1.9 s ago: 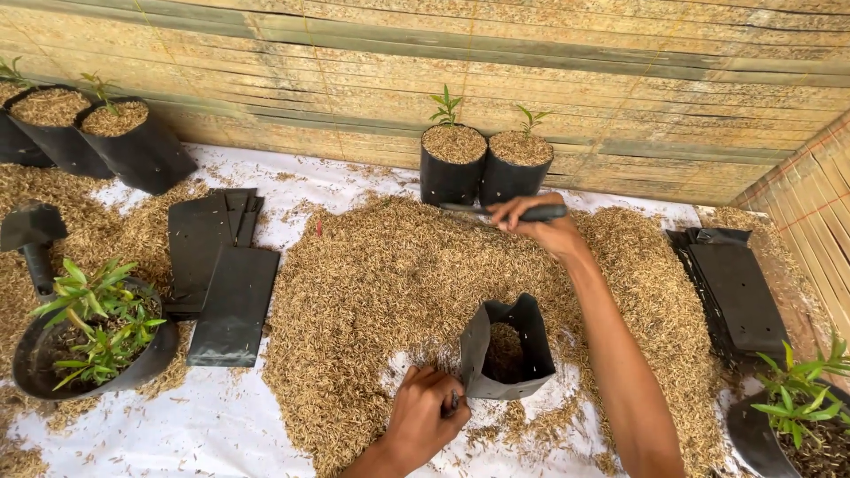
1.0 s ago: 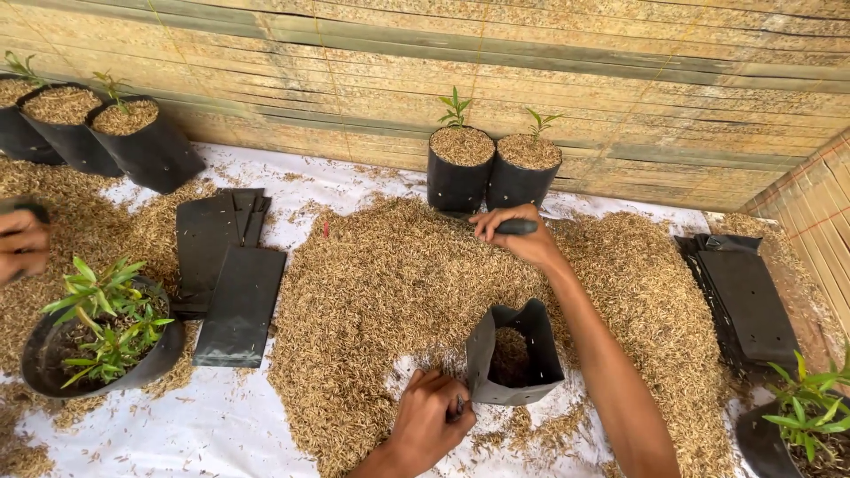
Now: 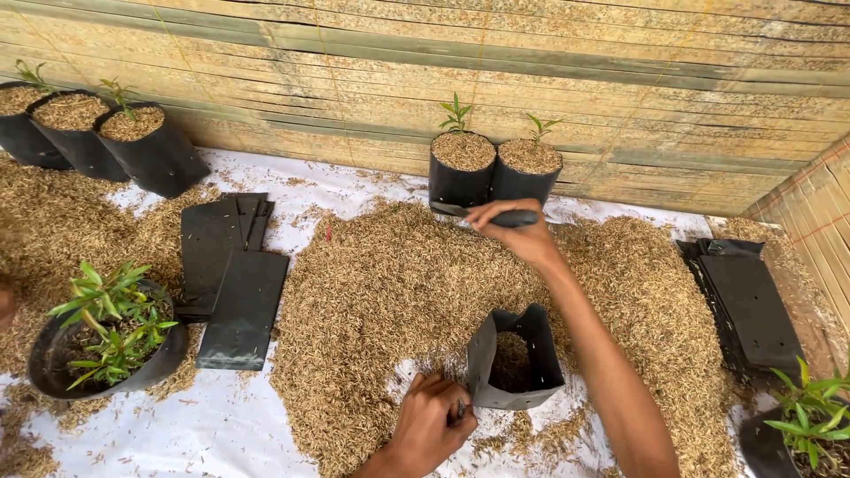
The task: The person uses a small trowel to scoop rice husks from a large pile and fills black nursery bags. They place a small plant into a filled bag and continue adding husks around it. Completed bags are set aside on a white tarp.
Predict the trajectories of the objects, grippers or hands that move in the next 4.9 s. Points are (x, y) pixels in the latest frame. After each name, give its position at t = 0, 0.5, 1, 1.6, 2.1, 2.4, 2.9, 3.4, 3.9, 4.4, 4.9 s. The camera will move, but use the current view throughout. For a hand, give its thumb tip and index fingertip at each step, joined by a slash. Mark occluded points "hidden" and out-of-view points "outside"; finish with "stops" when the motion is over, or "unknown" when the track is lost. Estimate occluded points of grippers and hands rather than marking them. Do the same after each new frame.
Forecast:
small black hand trowel: (481, 215) (442, 226) (423, 199) (441, 240) (521, 268) (635, 326) (656, 402) (560, 330) (544, 315) (596, 308) (580, 344)
open black nursery bag: (514, 358) (514, 358) (514, 358) (514, 358) (514, 358) (514, 358) (514, 358) (514, 358) (514, 358) (513, 374) (511, 379)
left hand: (468, 415)/(466, 413) (468, 416)/(465, 414) (469, 417)/(470, 414) (468, 420)/(467, 413) (470, 419)/(465, 418) (467, 415)/(461, 422) (439, 410)/(453, 408) (476, 352)/(468, 353) (458, 349)/(451, 354) (501, 366)/(473, 376) (481, 360)/(473, 373)
right hand: (475, 228)/(474, 226) (440, 243)/(433, 238) (421, 219)/(414, 214) (449, 266)/(443, 266) (539, 294)/(526, 295) (631, 350)/(633, 342) (690, 424)/(682, 405) (565, 331)/(566, 322) (554, 315)/(552, 305) (639, 304)/(634, 294) (611, 342)/(605, 331)

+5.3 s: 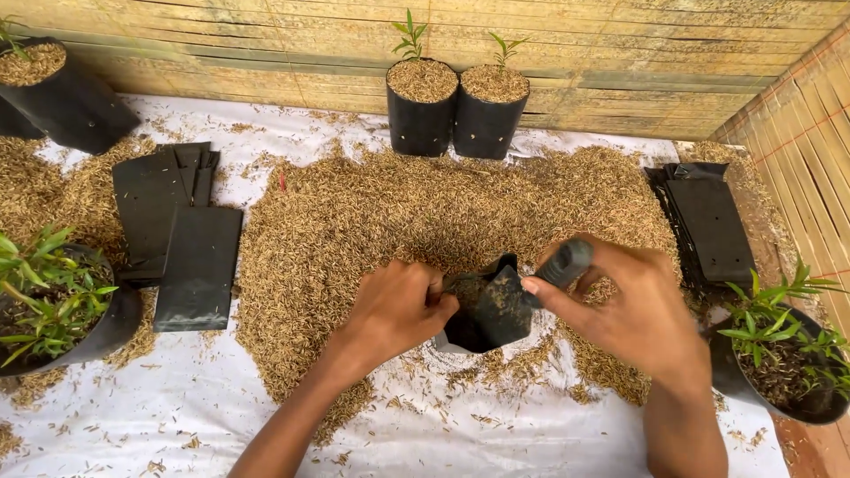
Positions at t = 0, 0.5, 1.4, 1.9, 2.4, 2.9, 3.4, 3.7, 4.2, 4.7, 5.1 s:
small black hand trowel: (518, 292) (489, 303) (487, 290) (496, 280) (497, 282) (495, 284) (485, 287) (504, 289) (692, 225) (556, 237) (480, 248)
left hand: (441, 306)/(435, 314) (446, 294)/(435, 274) (428, 262)/(441, 260) (439, 272)/(452, 252) (433, 270)/(452, 244) (431, 268)/(450, 245) (433, 270)/(451, 253) (442, 269)/(453, 247) (415, 237)/(415, 217) (420, 360)/(408, 284) (440, 384)/(409, 307)
right hand: (534, 286)/(545, 277) (485, 317)/(492, 301) (490, 305)/(498, 279) (500, 291)/(516, 268) (498, 293)/(508, 271) (499, 301)/(507, 269) (493, 297)/(496, 275) (516, 298)/(516, 272) (814, 224)/(795, 204) (581, 225)/(577, 219) (497, 237)/(494, 231)

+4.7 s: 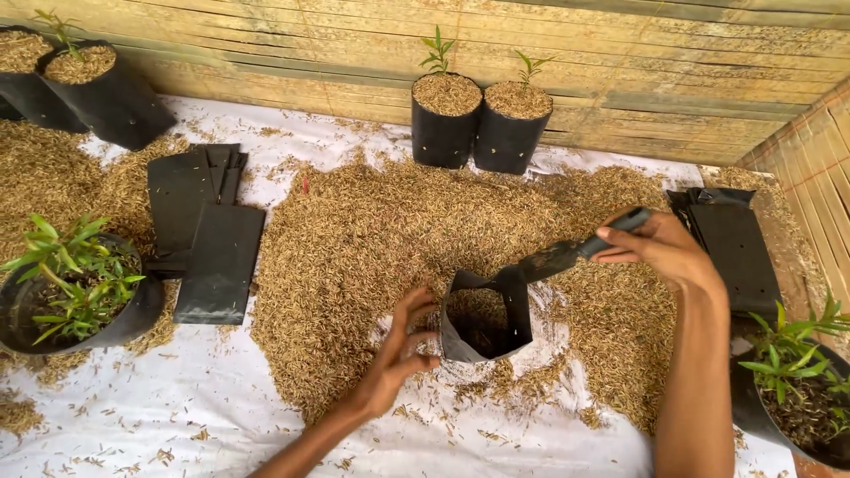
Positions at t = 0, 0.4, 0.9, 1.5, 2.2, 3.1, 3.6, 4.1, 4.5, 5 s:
small black hand trowel: (574, 251) (497, 257) (494, 246) (581, 241) (562, 279) (545, 292) (550, 302) (515, 306) (508, 309) (494, 303)
left hand: (431, 362)/(424, 287) (450, 387)/(424, 310) (446, 393)/(428, 318) (443, 395)/(419, 311) (444, 397)/(433, 310) stops
right hand: (600, 241)/(597, 234) (515, 248)/(512, 242) (536, 246)/(526, 232) (636, 232)/(623, 208) (611, 262)/(594, 242) (588, 282)/(573, 259) (576, 300)/(575, 277) (534, 312)/(537, 291) (514, 319)/(516, 307) (505, 312)/(506, 292)

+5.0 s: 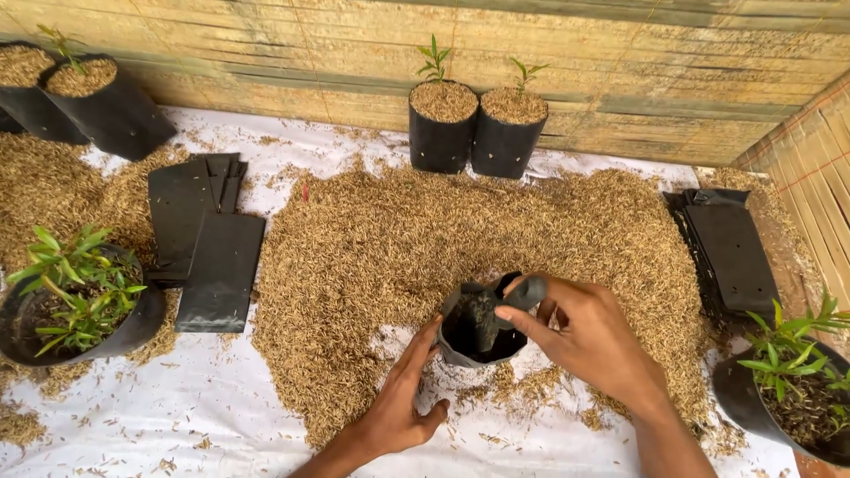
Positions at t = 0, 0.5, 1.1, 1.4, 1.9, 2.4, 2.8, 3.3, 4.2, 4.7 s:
small black hand trowel: (494, 309) (505, 305) (496, 308) (492, 305) (496, 306) (493, 308) (488, 308) (498, 300) (487, 302) (487, 294)
left hand: (445, 402)/(437, 317) (444, 405)/(436, 317) (442, 401)/(428, 312) (444, 404)/(420, 311) (439, 405)/(419, 311) (437, 406)/(420, 316) (437, 409)/(422, 316) (437, 411)/(420, 318) (449, 421)/(422, 318) (452, 425)/(427, 321)
right hand: (506, 317)/(506, 298) (516, 300)/(518, 286) (510, 328)/(512, 301) (505, 324)/(509, 289) (503, 325)/(503, 290) (501, 329)/(497, 292) (499, 329)/(495, 297) (515, 307)/(513, 291) (498, 321)/(492, 297) (497, 309)/(495, 286)

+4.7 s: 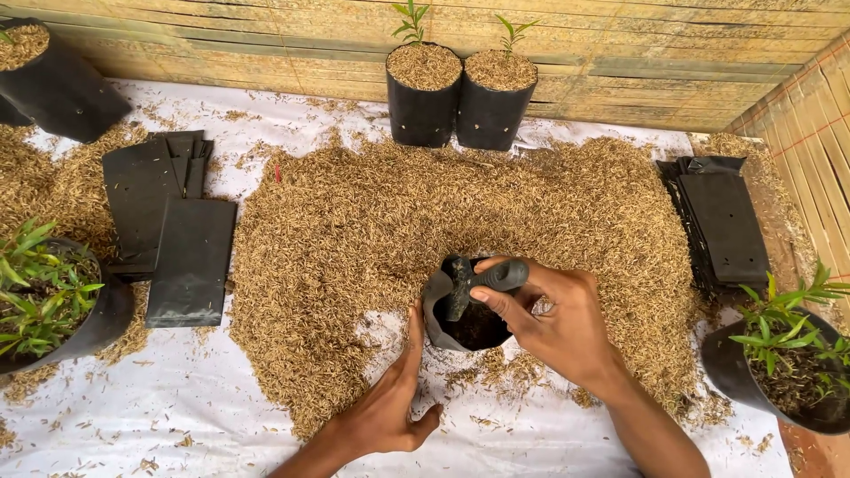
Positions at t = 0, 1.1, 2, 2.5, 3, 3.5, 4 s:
small black hand trowel: (473, 281) (504, 288) (486, 287) (481, 296) (488, 288) (500, 282) (629, 232)
right hand: (483, 298)/(481, 272) (515, 284)/(515, 281) (505, 296)/(504, 272) (494, 315)/(490, 282) (507, 305)/(502, 273) (516, 297)/(517, 267) (647, 209)/(653, 220)

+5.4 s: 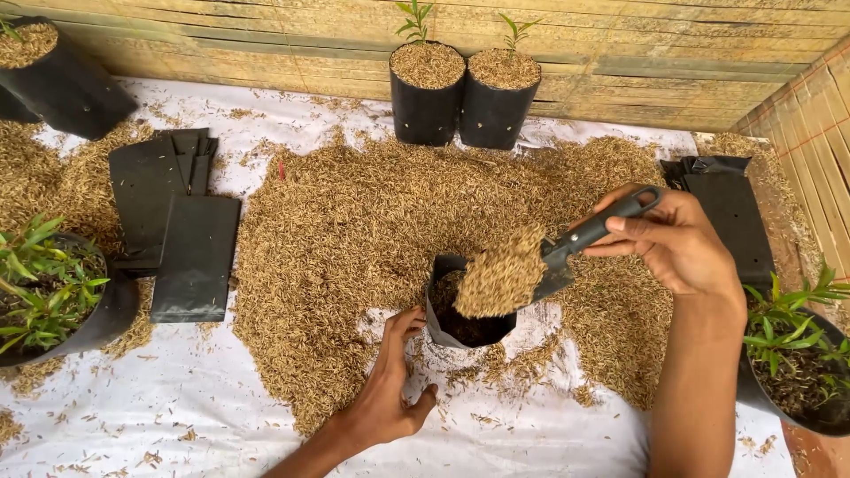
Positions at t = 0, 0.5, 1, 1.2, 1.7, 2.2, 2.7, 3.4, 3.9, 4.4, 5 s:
small black hand trowel: (555, 255) (526, 279) (509, 283) (491, 292) (488, 295) (515, 287) (520, 291) (493, 283) (498, 280) (482, 294) (493, 287)
left hand: (429, 391)/(419, 311) (423, 331)/(447, 325) (401, 325)/(439, 339) (397, 324)/(436, 340) (401, 329)/(450, 339) (393, 320)/(430, 338) (466, 314)/(465, 288) (429, 281)/(452, 253) (440, 279)/(444, 235) (426, 297)/(448, 261) (437, 295)/(454, 259)
right hand: (610, 230)/(599, 207) (556, 277)/(549, 252) (545, 289)/(538, 252) (520, 308)/(514, 261) (507, 310)/(509, 280) (535, 307)/(537, 270) (529, 310)/(544, 273) (508, 303)/(511, 267) (517, 301)/(535, 262) (499, 316)/(496, 281) (507, 314)/(505, 276)

